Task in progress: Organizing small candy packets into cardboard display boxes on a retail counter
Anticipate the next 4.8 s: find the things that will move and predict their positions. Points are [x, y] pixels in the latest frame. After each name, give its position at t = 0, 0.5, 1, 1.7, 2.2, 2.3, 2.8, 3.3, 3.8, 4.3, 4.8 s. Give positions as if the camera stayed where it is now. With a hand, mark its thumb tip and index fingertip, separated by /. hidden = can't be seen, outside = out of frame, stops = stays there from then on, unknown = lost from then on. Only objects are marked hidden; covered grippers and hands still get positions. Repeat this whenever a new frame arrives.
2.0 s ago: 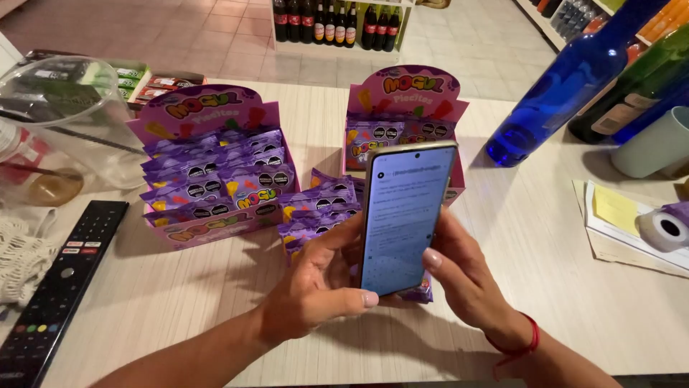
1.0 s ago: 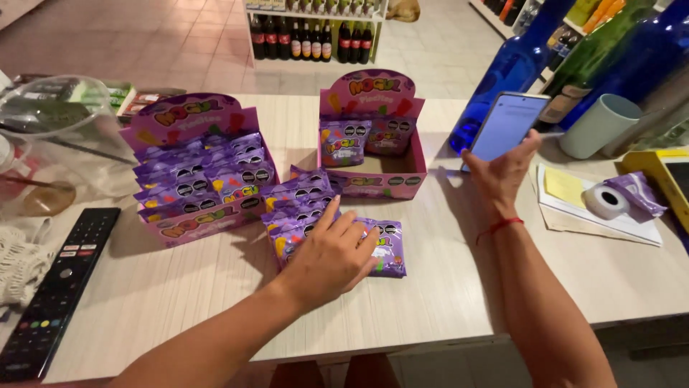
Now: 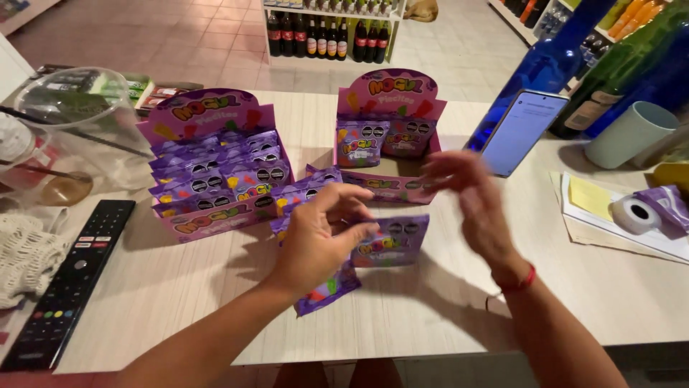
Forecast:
purple Mogul candy packet: [388, 240] [395, 204] [393, 192] [382, 180] [385, 191] [383, 191] [382, 192] [381, 190] [379, 187] [383, 186] [384, 191]
left hand: [380, 230]/[371, 193] [380, 232]/[356, 163] [375, 221]/[349, 187] [358, 215]/[360, 201] [373, 225]/[367, 191] [374, 227]/[367, 188] [378, 234]/[365, 194] [380, 232]/[362, 192] [375, 231]/[359, 193] [377, 231]/[361, 196] [375, 231]/[363, 199]
right hand: [467, 193]/[433, 157] [387, 223]/[390, 208] [381, 234]/[387, 200] [391, 231]/[385, 203] [396, 225]/[402, 184] [398, 227]/[405, 180] [396, 229]/[407, 172] [395, 234]/[419, 167] [394, 233]/[413, 172] [393, 234]/[400, 192] [391, 237]/[395, 207]

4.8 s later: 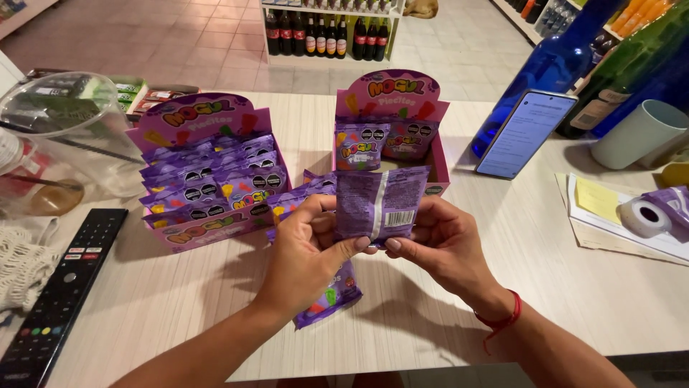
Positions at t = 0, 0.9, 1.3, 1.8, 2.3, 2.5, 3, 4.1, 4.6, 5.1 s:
left hand: [372, 241]/[359, 206] [369, 244]/[358, 215] [368, 246]/[359, 219] stops
right hand: [388, 245]/[393, 214] [524, 127]/[555, 134] [533, 143]/[574, 134] [495, 182]/[531, 139] [526, 144]/[537, 140] [505, 158]/[532, 143] [499, 165]/[528, 148] [498, 163]/[522, 147] [494, 169]/[523, 150] [502, 179]/[535, 177]

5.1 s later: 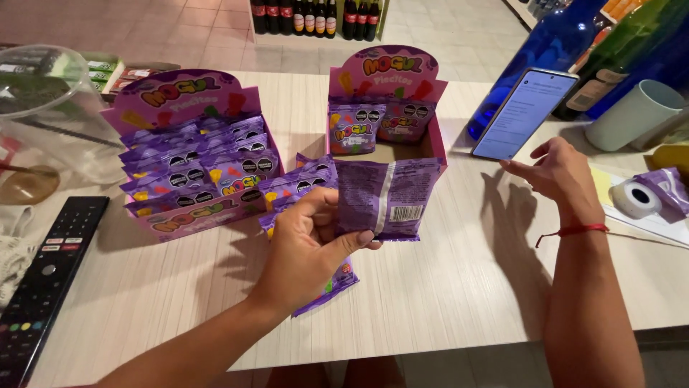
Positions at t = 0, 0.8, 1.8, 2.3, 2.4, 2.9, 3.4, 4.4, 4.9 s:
purple Mogul candy packet: [385, 200] [389, 203] [440, 270] [417, 208] [415, 210] [423, 226] [417, 229] [421, 224] [413, 220]
left hand: [374, 235]/[361, 211] [373, 237]/[361, 211] [401, 262]/[398, 248] [380, 229]/[366, 204] [379, 230]/[365, 201] [381, 242]/[375, 217] [381, 247]/[374, 224] [382, 246]/[373, 225] [381, 240]/[374, 219]
right hand: [502, 163]/[535, 160] [520, 128]/[538, 143] [412, 265]/[408, 253] [412, 210]/[399, 203] [416, 207]/[404, 206] [556, 103]/[602, 106] [541, 117]/[576, 107] [491, 162]/[529, 126] [468, 165]/[473, 175]

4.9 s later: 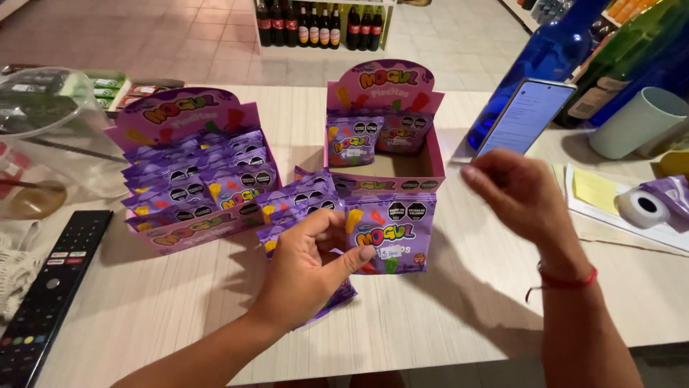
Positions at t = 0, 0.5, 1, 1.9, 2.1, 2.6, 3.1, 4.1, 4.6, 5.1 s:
purple Mogul candy packet: [389, 234] [381, 236] [378, 231] [384, 252] stops
purple Mogul candy packet: [353, 140] [353, 140] [353, 140] [351, 144] [365, 129] [387, 211] [381, 207] [375, 199] stops
left hand: [373, 251]/[367, 230] [372, 245]/[361, 218] [371, 268]/[377, 256] [365, 260]/[370, 264] [358, 244]/[364, 241] [366, 242]/[365, 216] [367, 247]/[357, 212] [353, 230]/[330, 180] [353, 235]/[334, 189] [353, 233]/[337, 193]
right hand: [463, 175]/[468, 184] [398, 270]/[387, 261] [402, 230]/[425, 229] [362, 143]/[372, 140] [385, 122]/[391, 118] [404, 230]/[405, 186] [391, 241]/[387, 206] [392, 238]/[381, 207] [390, 241]/[377, 217] [390, 241]/[381, 223]

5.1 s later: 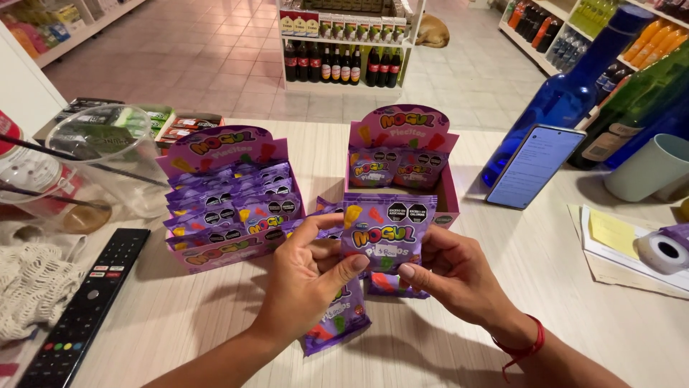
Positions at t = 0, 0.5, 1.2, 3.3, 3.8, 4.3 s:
purple Mogul candy packet: [386, 233] [387, 232] [386, 230] [405, 118] [415, 100] [389, 121]
left hand: [367, 259]/[353, 221] [366, 259]/[355, 224] [366, 259]/[354, 226] [386, 147]/[362, 134] [395, 135]/[366, 125] [366, 153]/[340, 145]

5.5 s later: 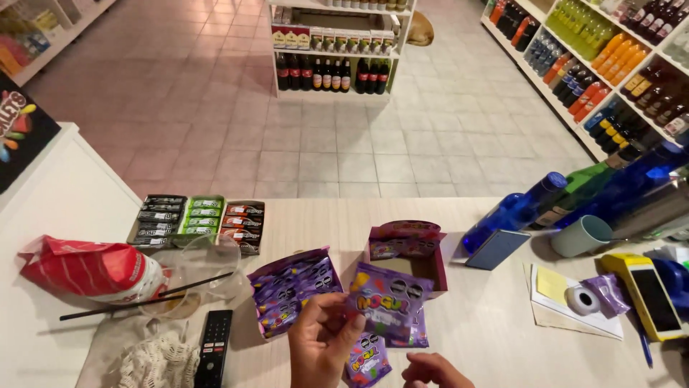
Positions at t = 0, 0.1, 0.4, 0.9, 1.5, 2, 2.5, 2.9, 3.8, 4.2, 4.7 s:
purple Mogul candy packet: [388, 302] [381, 288] [380, 291] [412, 326] [445, 292] [446, 300] [443, 298] [440, 288] [414, 287] [422, 284] [441, 280]
left hand: [363, 319]/[352, 305] [359, 307]/[348, 297] [364, 314]/[350, 308] [394, 351]/[374, 341] [436, 324]/[421, 311] [431, 328]/[425, 313] [423, 320]/[426, 340] [413, 305]/[421, 308] [391, 311]/[392, 291] [402, 312]/[395, 283] [425, 312]/[420, 295]
right hand: [407, 379]/[405, 358] [409, 363]/[403, 339] [407, 350]/[403, 326] [435, 364]/[450, 342] [460, 314]/[451, 299] [467, 345]/[457, 322] [465, 330]/[467, 294] [455, 320]/[460, 286] [435, 321]/[440, 288] [443, 315]/[449, 285] [463, 310]/[472, 280]

